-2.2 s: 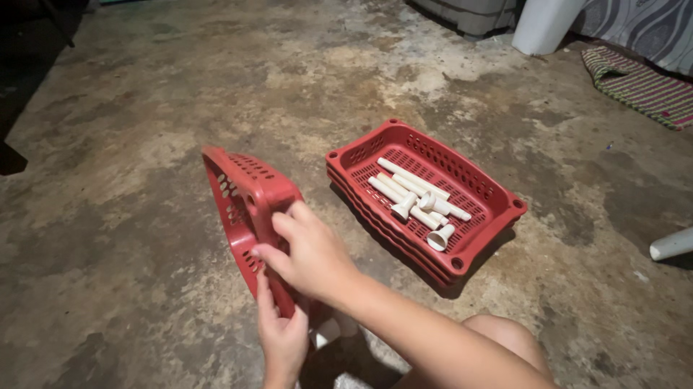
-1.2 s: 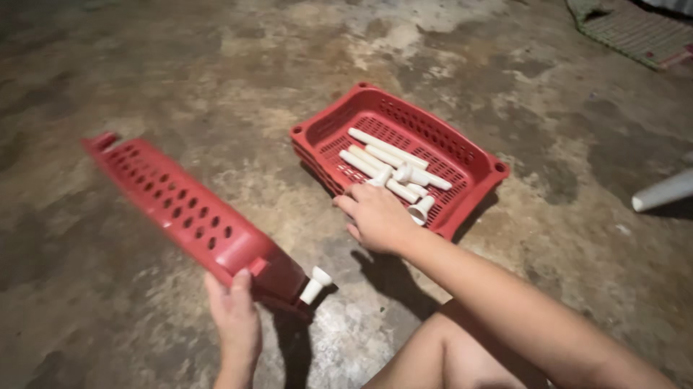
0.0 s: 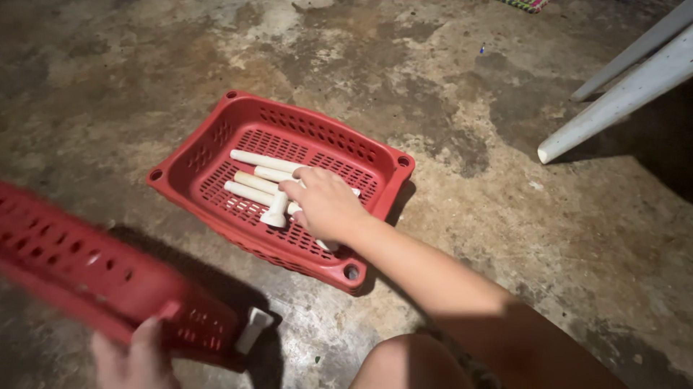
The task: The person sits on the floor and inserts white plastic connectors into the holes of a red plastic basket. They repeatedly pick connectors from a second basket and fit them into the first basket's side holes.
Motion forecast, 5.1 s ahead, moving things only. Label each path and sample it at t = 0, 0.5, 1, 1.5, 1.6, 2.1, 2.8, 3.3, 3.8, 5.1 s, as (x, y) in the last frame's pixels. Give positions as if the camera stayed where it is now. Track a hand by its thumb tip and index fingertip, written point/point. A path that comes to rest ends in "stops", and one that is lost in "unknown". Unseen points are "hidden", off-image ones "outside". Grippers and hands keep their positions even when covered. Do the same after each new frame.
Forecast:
red plastic basket: (103, 286) (154, 229) (148, 239) (148, 239) (148, 239) (148, 239) (148, 239) (135, 252) (99, 300) outside
white flared plastic connector: hidden hidden (309, 188) (303, 188) (300, 188) (299, 180) (296, 165) (269, 197) (208, 264) outside
left hand: (151, 324)/(117, 298) (239, 221)/(196, 218) (293, 201)/(293, 175) (290, 216)/(278, 182) (300, 214)/(285, 184) (300, 195)/(295, 195) (259, 185)/(226, 163) (219, 236)/(179, 231) (147, 326)/(114, 302) outside
right hand: (297, 216)/(283, 187) (314, 212)/(300, 189) (326, 220)/(320, 206) (318, 221)/(306, 175) (319, 219)/(308, 185) (314, 212)/(307, 199) (295, 183)/(295, 146) (274, 214)/(275, 178) (208, 285)/(207, 246) outside

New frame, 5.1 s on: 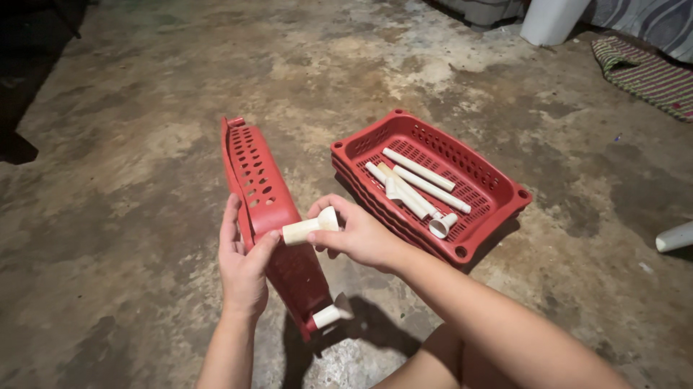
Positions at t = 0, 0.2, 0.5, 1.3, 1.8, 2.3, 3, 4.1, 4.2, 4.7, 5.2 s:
red plastic basket: (271, 221) (266, 225) (267, 228) (273, 225) (277, 217) (269, 212) (280, 241) (282, 244) (278, 243) (282, 251) (282, 248)
white flared plastic connector: (311, 227) (306, 228) (300, 229) (307, 235) (318, 253) (329, 264) (306, 228) (293, 231) (292, 228) (285, 228) (294, 227)
left hand: (273, 235)/(236, 197) (252, 229)/(232, 198) (217, 234)/(233, 202) (251, 234)/(242, 204) (276, 251)/(254, 223) (295, 264)/(264, 232) (255, 226)/(251, 200) (248, 223)/(250, 202) (247, 225)/(249, 202) (239, 220)/(245, 200) (232, 224)/(249, 203)
right hand: (311, 236)/(312, 221) (304, 239)/(305, 221) (300, 244)/(299, 223) (320, 251)/(314, 206) (332, 272)/(323, 231) (331, 247)/(334, 247) (303, 226)/(311, 196) (299, 196)/(308, 209) (297, 196)/(316, 226) (300, 212)/(302, 205) (302, 213)/(302, 191)

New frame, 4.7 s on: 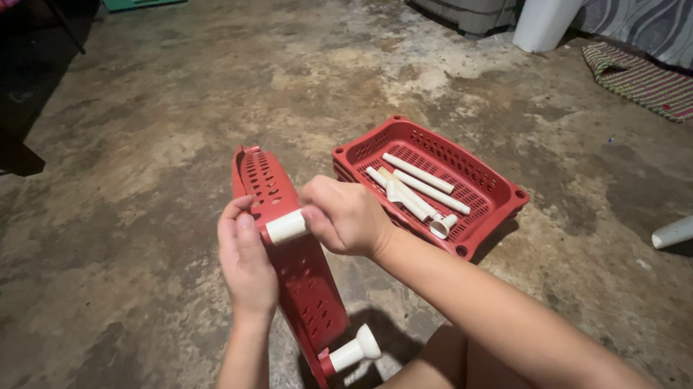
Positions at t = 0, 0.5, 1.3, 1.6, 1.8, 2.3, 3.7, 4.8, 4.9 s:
white flared plastic connector: (289, 226) (298, 225) (295, 227) (297, 236) (295, 232) (303, 237) (292, 233) stops
left hand: (244, 219)/(250, 200) (238, 223)/(253, 203) (238, 222)/(250, 206) (239, 225)/(252, 209) (240, 225)/(253, 211) (243, 231)/(254, 216) (234, 229)/(246, 215) stops
right hand: (304, 210)/(306, 204) (306, 211)/(305, 190) (302, 209)/(305, 187) (303, 236)/(308, 210) (307, 199)/(312, 209) (304, 242)/(309, 211) (299, 244)/(300, 208) (299, 215)/(304, 209) (294, 208)/(307, 213)

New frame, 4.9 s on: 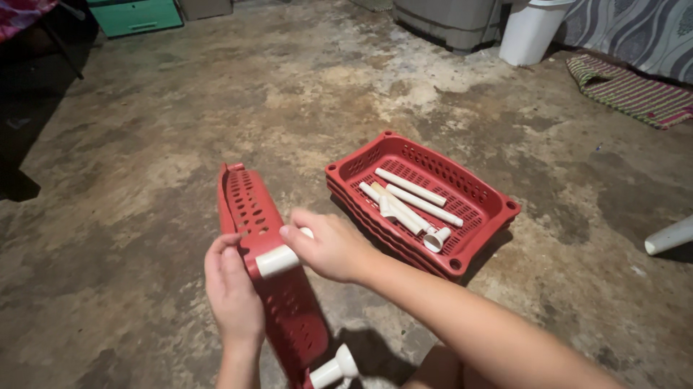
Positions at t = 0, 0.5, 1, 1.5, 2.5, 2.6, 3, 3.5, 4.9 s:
right hand: (285, 230)/(298, 234) (292, 267)/(292, 237) (291, 222)/(298, 236) (296, 232)/(300, 232) (283, 226)/(294, 244) (282, 234)/(285, 222) (289, 237)/(300, 242) (282, 262)/(286, 243) (291, 268)/(292, 234)

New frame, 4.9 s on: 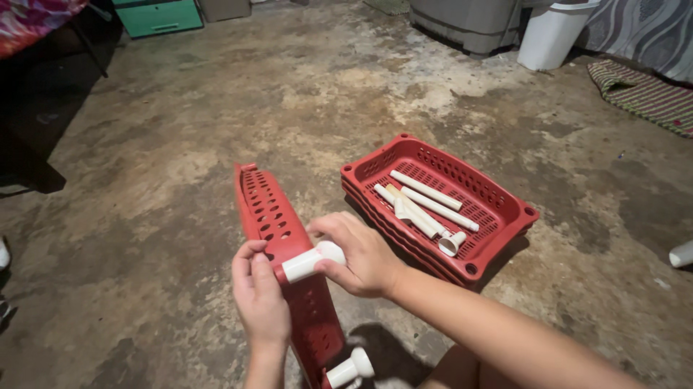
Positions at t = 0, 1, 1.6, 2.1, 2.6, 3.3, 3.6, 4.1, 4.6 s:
white flared plastic connector: (313, 261) (299, 260) (304, 261) (302, 263) (306, 268) (311, 270) (301, 268) (303, 268) (292, 265)
left hand: (257, 258)/(262, 244) (252, 262)/(257, 247) (248, 262)/(256, 247) (251, 261)/(256, 246) (256, 265)/(261, 250) (263, 266)/(266, 251) (258, 268)/(262, 251) (254, 266)/(257, 251) (243, 263)/(249, 247)
right hand: (315, 266)/(316, 232) (304, 233)/(313, 235) (306, 255)/(311, 236) (300, 262)/(306, 232) (306, 233)/(313, 261) (311, 238)/(315, 264) (311, 281)/(311, 254) (310, 233)/(311, 245) (302, 238)/(310, 240)

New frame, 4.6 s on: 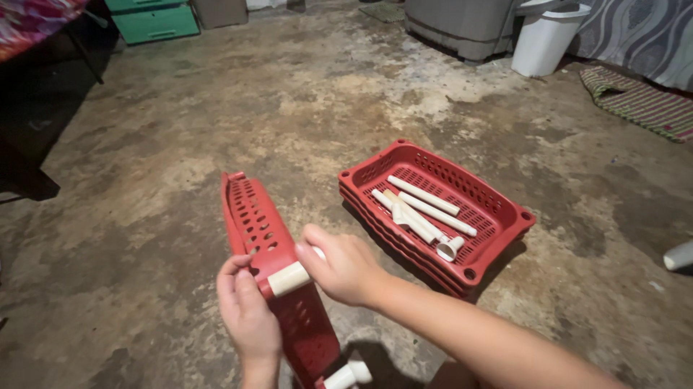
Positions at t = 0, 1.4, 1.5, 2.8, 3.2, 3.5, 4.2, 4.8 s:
red plastic basket: (274, 276) (279, 278) (280, 280) (280, 279) (289, 274) (288, 277) (319, 279) (320, 257)
white flared plastic connector: (292, 277) (302, 280) (301, 282) (303, 291) (312, 286) (302, 290) (355, 348) (347, 365)
left hand: (243, 274)/(249, 258) (252, 277)/(257, 261) (253, 278)/(257, 263) (250, 302)/(252, 284) (263, 285)/(268, 268) (252, 290)/(257, 273) (309, 312)/(273, 280) (313, 264)/(315, 255)
right hand: (302, 249)/(311, 251) (307, 278)/(311, 259) (309, 256)/(310, 253) (317, 205)/(301, 182) (337, 204)/(327, 183) (401, 168)/(382, 150) (354, 296)/(348, 295) (344, 340)/(343, 297)

